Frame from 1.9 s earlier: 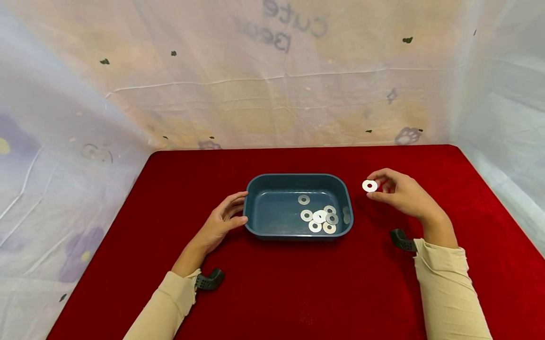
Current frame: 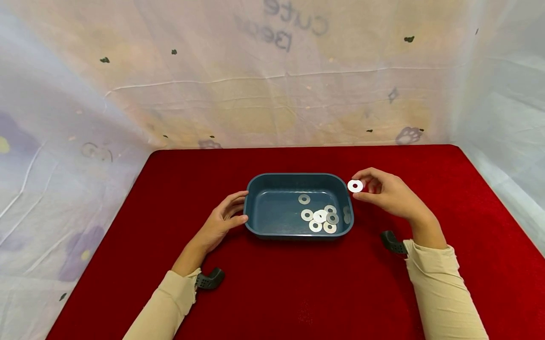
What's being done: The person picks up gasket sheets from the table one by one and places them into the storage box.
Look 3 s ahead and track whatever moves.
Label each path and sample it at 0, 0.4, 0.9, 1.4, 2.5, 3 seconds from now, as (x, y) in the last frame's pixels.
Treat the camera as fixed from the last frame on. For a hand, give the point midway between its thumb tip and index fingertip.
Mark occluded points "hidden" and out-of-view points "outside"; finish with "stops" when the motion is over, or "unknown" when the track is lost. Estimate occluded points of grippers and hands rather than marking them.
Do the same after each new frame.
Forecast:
silver metal ring gasket: (355, 186) (348, 188) (344, 189) (341, 189) (324, 199) (324, 199)
right hand: (350, 189) (344, 192) (340, 193) (337, 192) (347, 187) (358, 187)

